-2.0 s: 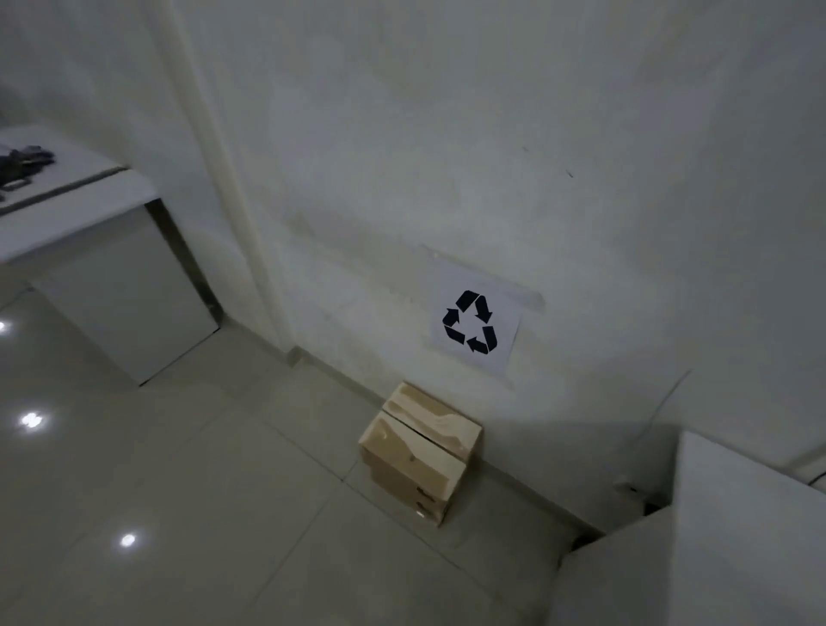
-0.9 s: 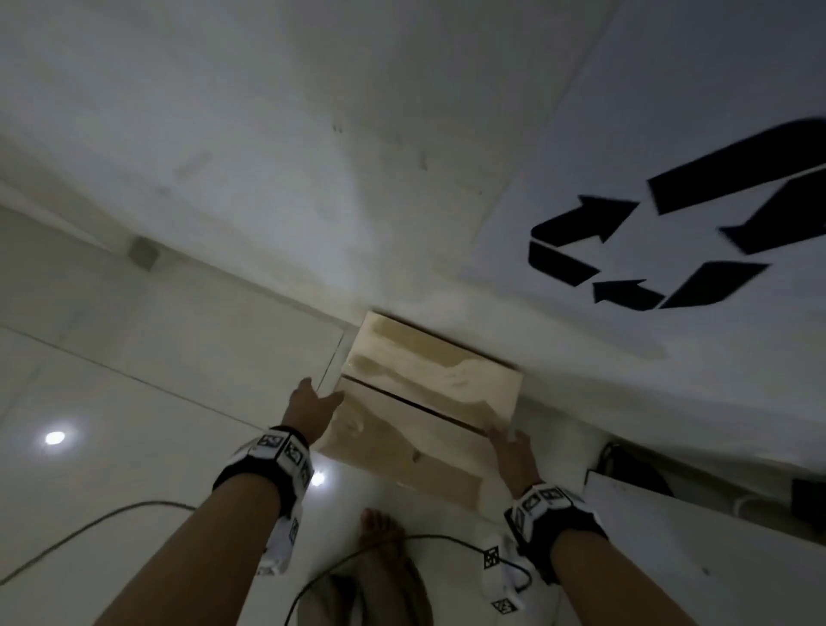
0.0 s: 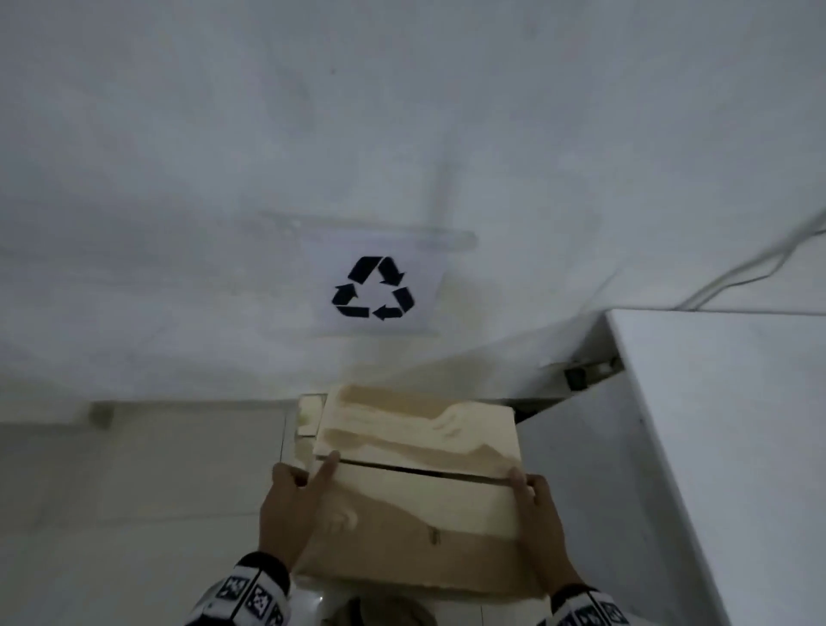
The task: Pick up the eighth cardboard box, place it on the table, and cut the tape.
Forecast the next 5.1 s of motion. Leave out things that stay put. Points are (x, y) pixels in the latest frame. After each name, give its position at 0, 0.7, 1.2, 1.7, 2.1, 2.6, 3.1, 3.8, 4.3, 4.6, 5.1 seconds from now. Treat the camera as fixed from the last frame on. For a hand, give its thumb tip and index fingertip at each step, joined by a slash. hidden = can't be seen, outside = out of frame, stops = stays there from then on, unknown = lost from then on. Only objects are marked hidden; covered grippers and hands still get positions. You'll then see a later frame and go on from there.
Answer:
brown PICO cardboard box: (416, 493) outside outside outside outside outside outside outside outside outside outside
left hand: (332, 455)/(312, 479) (793, 426)/(763, 401) outside outside (812, 446)/(824, 445) outside/(825, 440) outside outside outside outside outside
right hand: (516, 470)/(510, 488) outside outside outside outside outside outside outside outside outside outside

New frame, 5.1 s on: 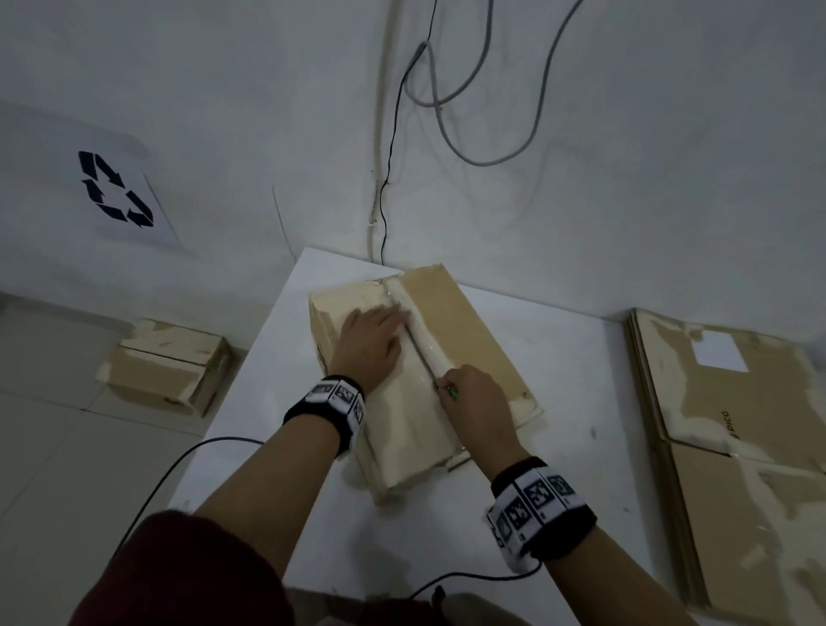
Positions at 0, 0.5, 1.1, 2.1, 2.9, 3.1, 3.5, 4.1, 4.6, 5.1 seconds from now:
brown PICO cardboard box: (416, 374) (416, 379) (415, 377) (410, 361) (410, 358) (411, 359) (408, 358) (406, 362) (413, 363) (418, 363)
small green-handled knife: (450, 391) (466, 417) (497, 458) (523, 436) (513, 418) (519, 430) (513, 435) (520, 457) stops
left hand: (399, 339)/(406, 312) (420, 389)/(420, 363) (457, 425)/(451, 419) (478, 408)/(471, 397) (479, 407)/(474, 397) (479, 406)/(474, 397) (477, 405)/(476, 397) (490, 428)/(469, 405) (482, 409)/(469, 381) (469, 401)/(456, 378)
right hand: (442, 382)/(444, 393) (464, 414)/(457, 422) (481, 445)/(473, 441) (504, 417)/(500, 415) (497, 407)/(490, 405) (502, 416)/(498, 415) (500, 420)/(496, 422) (521, 446)/(517, 446) (507, 444)/(505, 443) (502, 442)/(501, 441)

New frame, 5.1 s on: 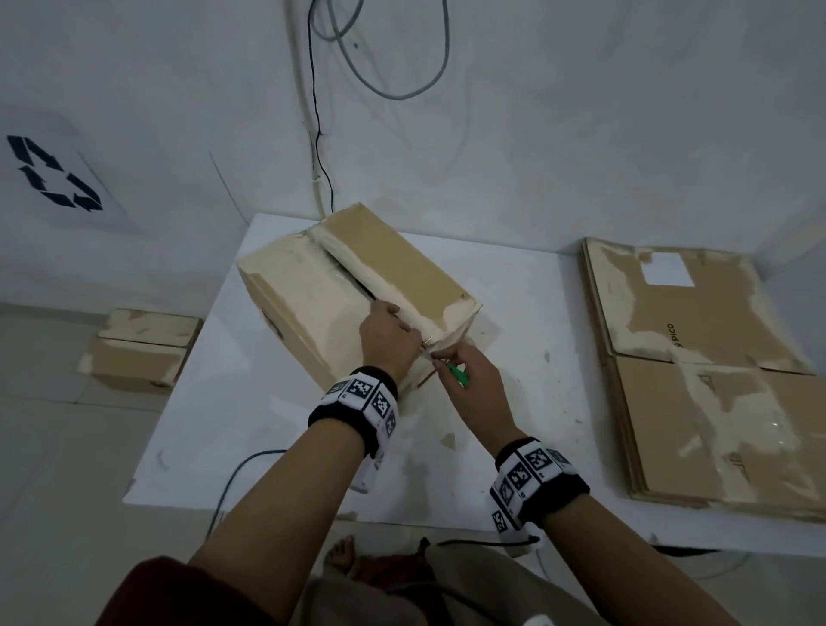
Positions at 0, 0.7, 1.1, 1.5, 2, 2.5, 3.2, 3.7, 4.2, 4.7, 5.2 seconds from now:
brown PICO cardboard box: (356, 299) (359, 302) (358, 302) (348, 318) (309, 325) (344, 354) (350, 361) (355, 361) (361, 360) stops
small green-handled knife: (454, 372) (457, 363) (513, 316) (471, 333) (417, 280) (453, 302) (434, 318) (465, 324) (490, 326) (478, 325) (491, 354)
left hand: (408, 329)/(396, 311) (413, 330)/(398, 315) (430, 322)/(400, 307) (385, 307)/(337, 305) (366, 358)/(307, 330) (362, 353)/(323, 341) (423, 394)/(395, 337) (426, 396)/(404, 337) (468, 379)/(433, 338) stops
right hand: (439, 362)/(438, 361) (442, 354)/(445, 361) (508, 314)/(503, 308) (469, 336)/(461, 349) (417, 281)/(409, 296) (450, 304)/(442, 317) (424, 328)/(415, 331) (460, 324)/(450, 332) (476, 331)/(470, 335) (463, 331)/(456, 332) (487, 356)/(476, 352)

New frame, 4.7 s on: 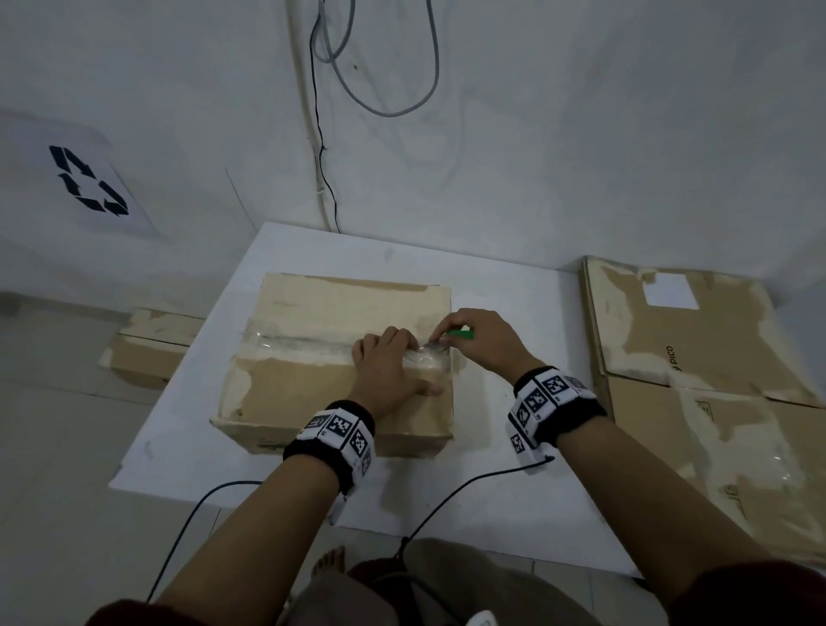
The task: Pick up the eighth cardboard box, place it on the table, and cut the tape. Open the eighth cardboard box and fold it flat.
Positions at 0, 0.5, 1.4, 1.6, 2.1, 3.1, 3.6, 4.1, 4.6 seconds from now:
small green-handled knife: (454, 334) (468, 364) (476, 338) (478, 332) (460, 311) (477, 344) (485, 391) stops
left hand: (443, 389)/(417, 349) (441, 387)/(416, 346) (423, 436)/(400, 392) (421, 419)/(394, 385) (399, 305)/(395, 312) (392, 254)/(386, 263) (326, 262)/(305, 235) (334, 306)/(303, 261) (217, 229)/(233, 233)
right hand: (442, 341)/(433, 341) (465, 366)/(455, 362) (475, 333)/(466, 333) (469, 321)/(469, 326) (462, 312)/(456, 307) (481, 342)/(478, 347) (477, 325)/(478, 320) (358, 312)/(401, 255) (475, 249)/(469, 265)

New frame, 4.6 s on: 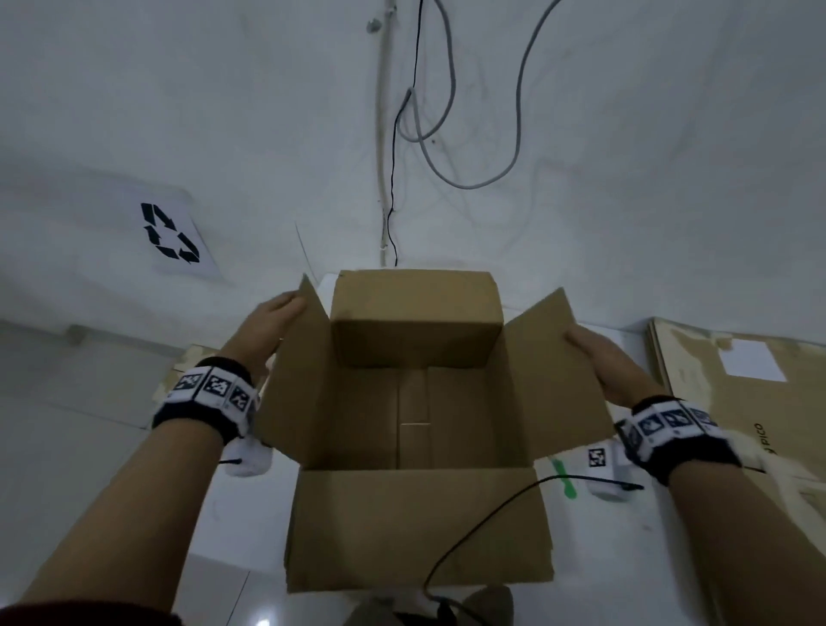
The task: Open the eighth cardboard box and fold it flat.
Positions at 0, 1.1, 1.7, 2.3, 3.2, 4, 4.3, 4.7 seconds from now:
brown PICO cardboard box: (416, 419) (420, 424) (411, 412) (437, 424) (416, 404) (400, 412) (398, 430) (395, 425)
left hand: (306, 298)/(317, 300) (285, 418)/(302, 418) (306, 407)/(343, 415) (474, 413)/(374, 346) (375, 331)/(332, 333) (365, 376)/(357, 370) (345, 407)/(339, 411) (384, 447)/(381, 417)
right hand: (558, 323)/(546, 335) (467, 508)/(505, 507) (474, 385)/(477, 388) (512, 381)/(506, 391) (452, 387)/(468, 374) (402, 392)/(425, 354) (433, 407)/(441, 393) (442, 434)/(449, 403)

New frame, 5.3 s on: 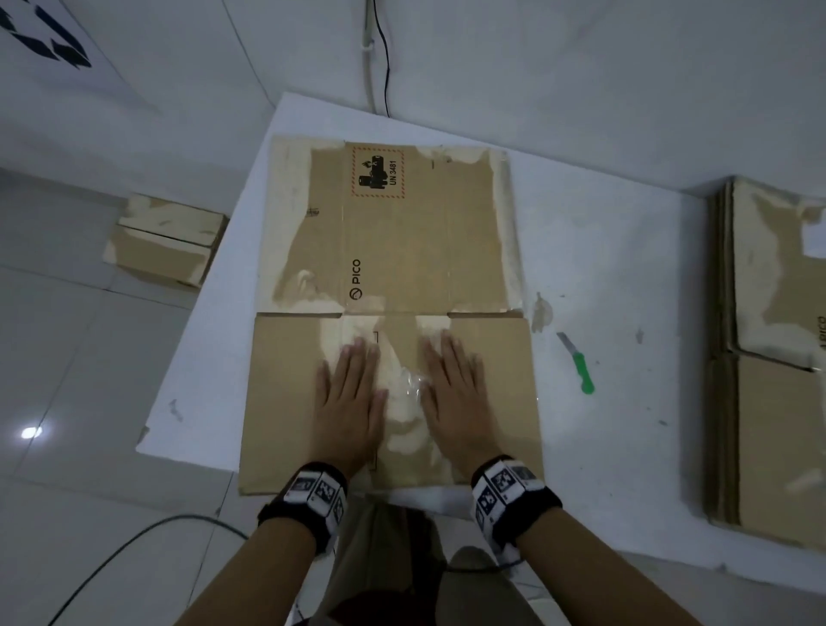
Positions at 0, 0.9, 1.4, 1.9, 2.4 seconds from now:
brown PICO cardboard box: (391, 316) (393, 329) (398, 322) (393, 325) (399, 334)
left hand: (380, 391)/(371, 351) (382, 262)/(369, 231) (372, 201)/(355, 170) (325, 301)/(292, 273) (316, 307)/(265, 320)
right hand: (426, 382)/(430, 340) (422, 260)/(432, 230) (423, 210)/(433, 173) (485, 304)/(503, 274) (512, 309)/(521, 317)

